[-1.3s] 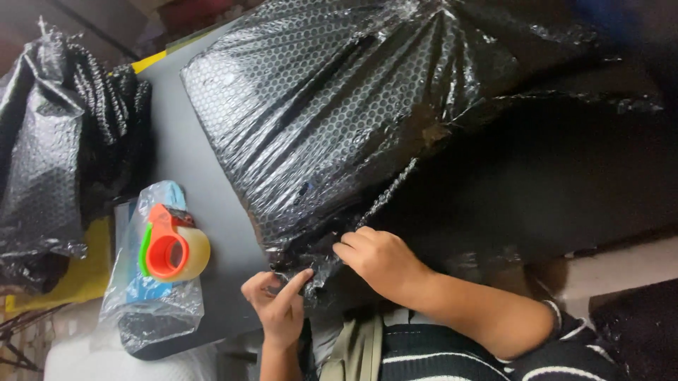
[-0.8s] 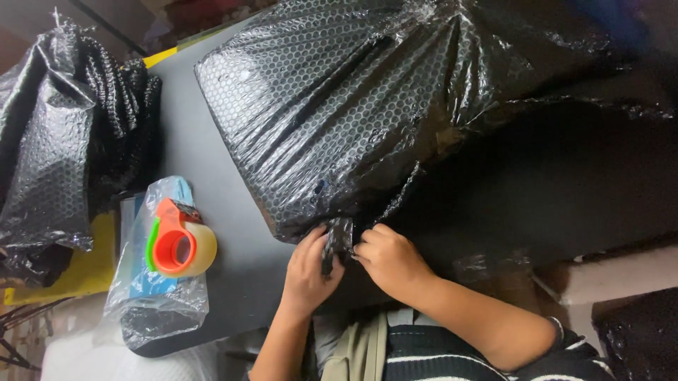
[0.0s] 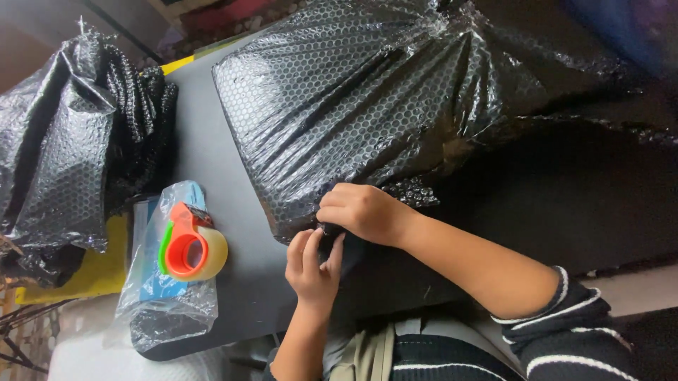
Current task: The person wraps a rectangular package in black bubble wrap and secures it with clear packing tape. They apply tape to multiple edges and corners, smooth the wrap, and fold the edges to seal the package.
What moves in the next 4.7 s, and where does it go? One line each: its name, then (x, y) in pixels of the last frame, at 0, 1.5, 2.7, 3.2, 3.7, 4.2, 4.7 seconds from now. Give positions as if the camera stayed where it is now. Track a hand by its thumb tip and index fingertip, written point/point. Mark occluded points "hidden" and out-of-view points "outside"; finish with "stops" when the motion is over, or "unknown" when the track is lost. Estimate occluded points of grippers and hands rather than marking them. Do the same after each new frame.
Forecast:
package in black bubble wrap: (400, 93) (399, 94) (401, 97) (391, 96) (388, 82) (382, 78) (382, 82)
strip of clear tape: hidden hidden (537, 281) (426, 240) (301, 193) (308, 189) hidden
left hand: (337, 235)/(317, 228) (310, 213)/(303, 215) (307, 214)/(302, 217) (302, 212)/(301, 216) (306, 211)/(300, 215) (308, 212)/(301, 215) (313, 214)/(286, 201)
right hand: (324, 209)/(325, 219) (387, 199)/(389, 199) (538, 293)/(542, 295) (386, 246)/(401, 264) (308, 175)/(320, 187) (319, 207)/(319, 194) (420, 185)/(420, 167)

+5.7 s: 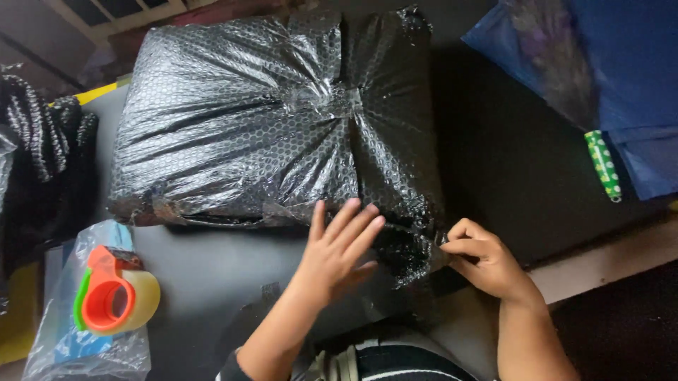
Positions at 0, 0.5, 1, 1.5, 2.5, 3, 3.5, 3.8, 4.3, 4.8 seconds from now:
strip of clear tape: (419, 290) (419, 290) (419, 290) (419, 290) (420, 290) (420, 289) (426, 290) (402, 195) (383, 190) (382, 195)
left hand: (376, 260)/(383, 220) (392, 276)/(395, 272) (407, 219)/(401, 216) (410, 196)/(391, 188) (431, 247)/(400, 196) (432, 230)/(404, 195) (430, 232)/(407, 197) (456, 248)/(424, 204) (451, 247)/(422, 207) (431, 231)/(425, 237)
right hand: (443, 254)/(439, 255) (423, 241)/(423, 232) (392, 236)/(405, 215) (403, 202)/(414, 198) (466, 300)/(471, 293) (419, 308)/(424, 313) (451, 297)/(459, 295) (407, 208)/(419, 201) (393, 200)/(393, 186) (378, 198)/(382, 181)

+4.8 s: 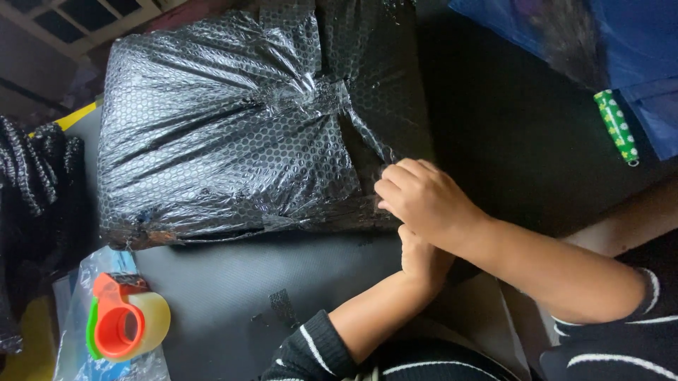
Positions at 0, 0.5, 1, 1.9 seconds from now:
package in black bubble wrap: (265, 122) (272, 126) (271, 129) (284, 139)
left hand: (439, 224)/(433, 230) (412, 280)/(410, 273) (384, 265)/(370, 222) (151, 224)/(115, 221)
right hand: (379, 199)/(381, 182) (393, 211)/(382, 187) (390, 244)/(389, 187) (417, 226)/(404, 169)

